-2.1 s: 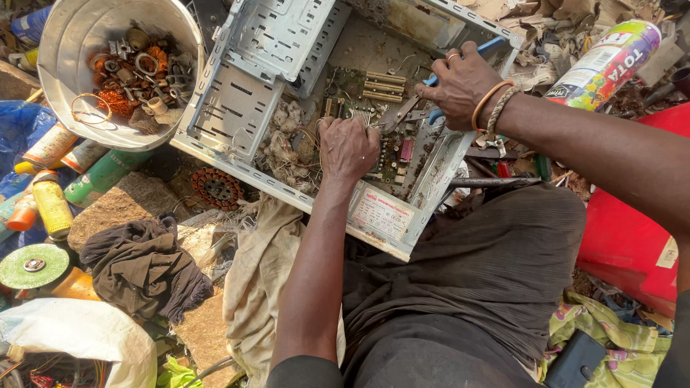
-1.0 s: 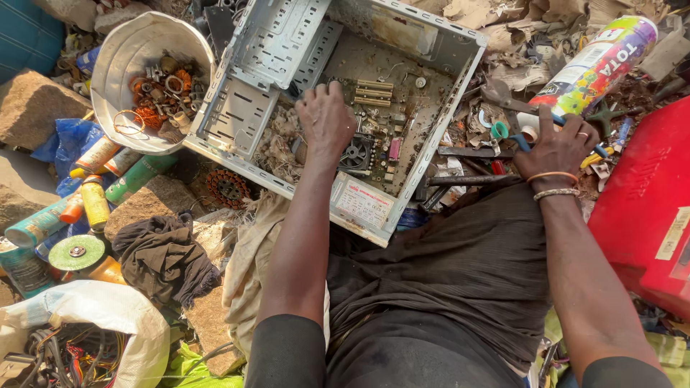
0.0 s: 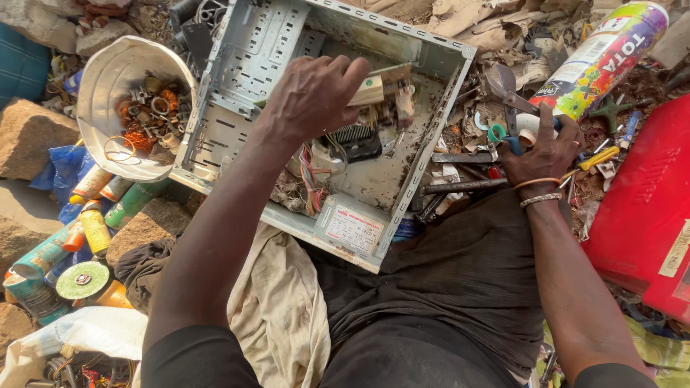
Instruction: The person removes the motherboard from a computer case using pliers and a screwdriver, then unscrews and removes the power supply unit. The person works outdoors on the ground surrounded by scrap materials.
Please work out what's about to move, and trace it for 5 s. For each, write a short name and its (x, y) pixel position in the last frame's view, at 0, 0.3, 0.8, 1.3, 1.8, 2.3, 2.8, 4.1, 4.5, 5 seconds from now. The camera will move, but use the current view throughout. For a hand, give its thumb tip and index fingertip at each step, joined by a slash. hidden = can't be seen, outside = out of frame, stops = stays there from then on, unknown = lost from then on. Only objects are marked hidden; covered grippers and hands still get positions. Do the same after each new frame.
blue-handled metal snips: (520, 113) (543, 129) (396, 281) (328, 286) (353, 283) (364, 283) (356, 193) (307, 167) (312, 160) (304, 159)
green motherboard with fan: (361, 113) (278, 82) (175, 194) (184, 236) (219, 226) (209, 223) (195, 221) (194, 216) (189, 217) (188, 218)
left hand: (359, 112)/(349, 79) (242, 84)/(182, 75) (157, 224)/(145, 227) (189, 285)/(183, 281) (207, 267)/(218, 255) (206, 261)/(192, 260) (218, 266)/(179, 264) (206, 255)/(172, 245) (206, 254)/(173, 246) (206, 254)/(178, 246)
right hand: (505, 140)/(544, 111) (511, 163)/(555, 122) (404, 334)/(383, 272) (319, 324)/(321, 266) (350, 321)/(345, 283) (360, 328)/(361, 263) (396, 220)/(363, 163) (332, 176)/(312, 133) (352, 163)/(316, 122) (344, 162)/(314, 127)

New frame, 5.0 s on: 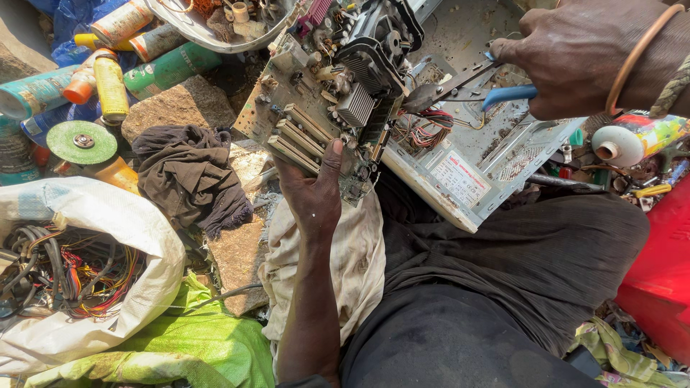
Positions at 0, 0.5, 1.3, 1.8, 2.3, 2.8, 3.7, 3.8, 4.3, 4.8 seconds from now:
blue-handled metal snips: (478, 84) (476, 84) (471, 90) (470, 91) (474, 116) (504, 193) (529, 223) (530, 216) (540, 140) (479, 108)
green motherboard with fan: (332, 97) (332, 101) (334, 97) (330, 99) (332, 96) (343, 147) (387, 161) (397, 172) (406, 180) (405, 176)
left hand: (337, 147)/(301, 126) (335, 147)/(299, 126) (338, 145)/(305, 125) (340, 141)/(309, 121) (340, 145)/(300, 120) (342, 198)/(312, 186) (356, 189)/(311, 166) (371, 201)/(323, 182) (379, 211)/(337, 191) (378, 208)/(334, 188)
right hand: (536, 101)/(511, 52) (534, 102)/(507, 51) (530, 102)/(518, 65) (519, 91)/(510, 51) (512, 138)/(505, 117) (509, 239)/(535, 170) (531, 284)/(573, 216) (538, 279)/(582, 211) (609, 150)/(573, 111) (549, 97)/(543, 48)

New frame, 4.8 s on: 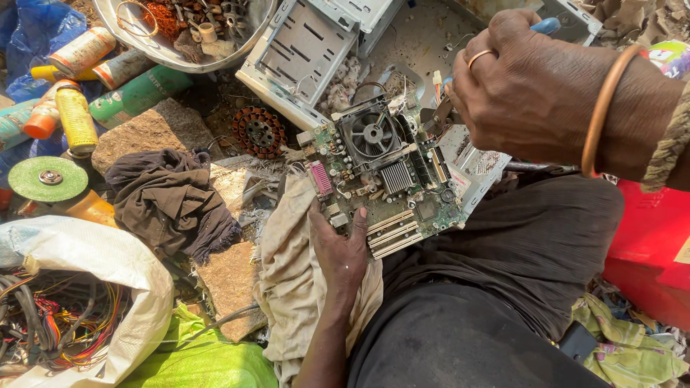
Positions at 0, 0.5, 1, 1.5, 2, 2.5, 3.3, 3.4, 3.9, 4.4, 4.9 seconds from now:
blue-handled metal snips: (447, 105) (489, 75) (461, 114) (483, 99) (450, 108) (452, 112) (467, 111) (471, 113) (530, 121) (510, 187) (500, 187)
left hand: (364, 210)/(319, 195) (365, 204)/(322, 190) (365, 206)/(330, 187) (358, 205)/(317, 186) (362, 205)/(321, 189) (363, 204)/(318, 187) (367, 208)/(334, 188) (370, 208)/(332, 186) (366, 208)/(326, 189) (364, 213)/(306, 192) (354, 215)/(306, 197)
right hand: (508, 89)/(497, 45) (484, 101)/(490, 75) (519, 113)/(493, 69) (537, 114)/(490, 75) (505, 96)/(498, 60) (502, 93)/(493, 59) (509, 105)/(478, 70) (505, 118)/(490, 85) (616, 137)/(546, 85) (544, 230)/(559, 165) (505, 229)/(548, 182)

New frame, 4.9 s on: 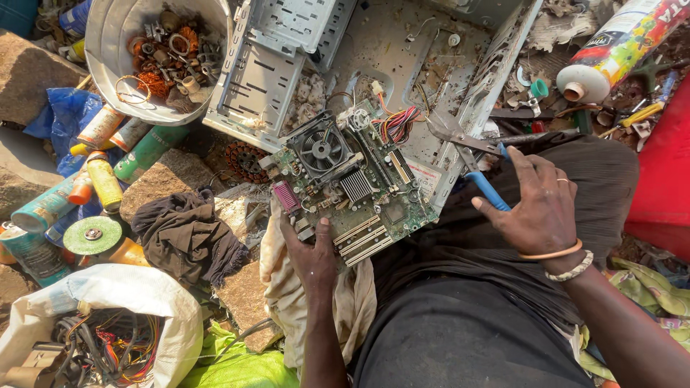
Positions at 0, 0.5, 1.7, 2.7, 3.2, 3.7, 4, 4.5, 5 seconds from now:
blue-handled metal snips: (477, 160) (447, 194) (447, 194) (447, 194) (447, 194) (447, 194) (449, 190) (522, 141) (497, 163)
green motherboard with fan: (350, 185) (355, 181) (350, 189) (351, 193) (350, 191) (348, 188) (353, 191) (364, 190) (371, 186)
multicoloured power cable bundle: (397, 124) (397, 124) (379, 123) (387, 129) (395, 125) (424, 97) (378, 96) stops
left hand: (326, 217)/(283, 209) (327, 216)/(275, 204) (334, 105)/(336, 116) (334, 111)/(337, 126) (336, 111)/(338, 123) (328, 105)/(334, 127) (339, 114)/(336, 118) (366, 126)/(331, 130) (362, 110)/(334, 128)
right hand: (477, 204)/(511, 147) (394, 167)/(394, 100) (368, 122)/(395, 134) (373, 134)/(392, 134) (380, 131)/(397, 140) (426, 80)/(425, 87) (453, 194)/(473, 152) (527, 171)/(521, 169) (510, 174)/(511, 158)

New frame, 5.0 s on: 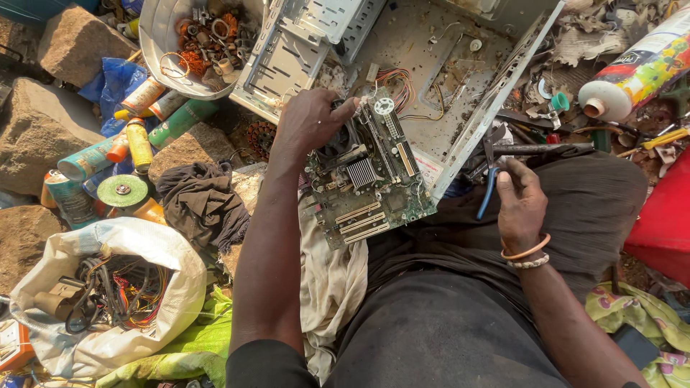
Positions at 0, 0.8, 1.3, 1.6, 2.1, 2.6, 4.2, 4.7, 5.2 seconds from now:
blue-handled metal snips: (496, 167) (474, 154) stops
green motherboard with fan: (364, 172) (592, 69) (627, 32) stops
open grey computer case: (399, 65) (399, 65) (399, 65) (399, 65) (399, 65) (391, 64) hidden (404, 25) (396, 34)
multicoloured power cable bundle: (395, 88) (395, 88) (389, 83) (388, 87) (358, 92) (409, 30) stops
left hand: (359, 96)/(334, 112) outside/(475, 7) (403, 86)/(373, 86) (396, 125)/(370, 100) (351, 71)/(343, 81) (369, 174)/(340, 160) unknown
right hand: (504, 177)/(509, 162) (600, 153)/(598, 131) (641, 85)/(629, 91) (478, 150)/(481, 139) (423, 203)/(471, 150) (399, 221)/(416, 203) unknown

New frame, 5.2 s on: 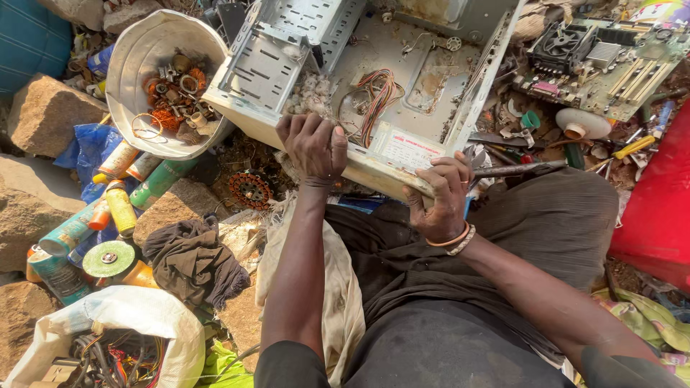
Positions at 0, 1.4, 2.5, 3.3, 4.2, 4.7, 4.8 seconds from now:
open grey computer case: (372, 70) (366, 61) (430, 57) (399, 55) stops
left hand: (340, 128)/(333, 132) (420, 177)/(411, 161) (373, 154)/(361, 133) (408, 293)/(402, 276) (417, 290)/(410, 283) (422, 291)/(419, 284) (421, 289)/(420, 280)
right hand: (404, 187)/(420, 173) (425, 170)/(414, 162) (413, 139)/(444, 113) (428, 196)/(439, 171) (508, 151)/(533, 145) (513, 143)/(522, 141) (549, 112)/(551, 109)

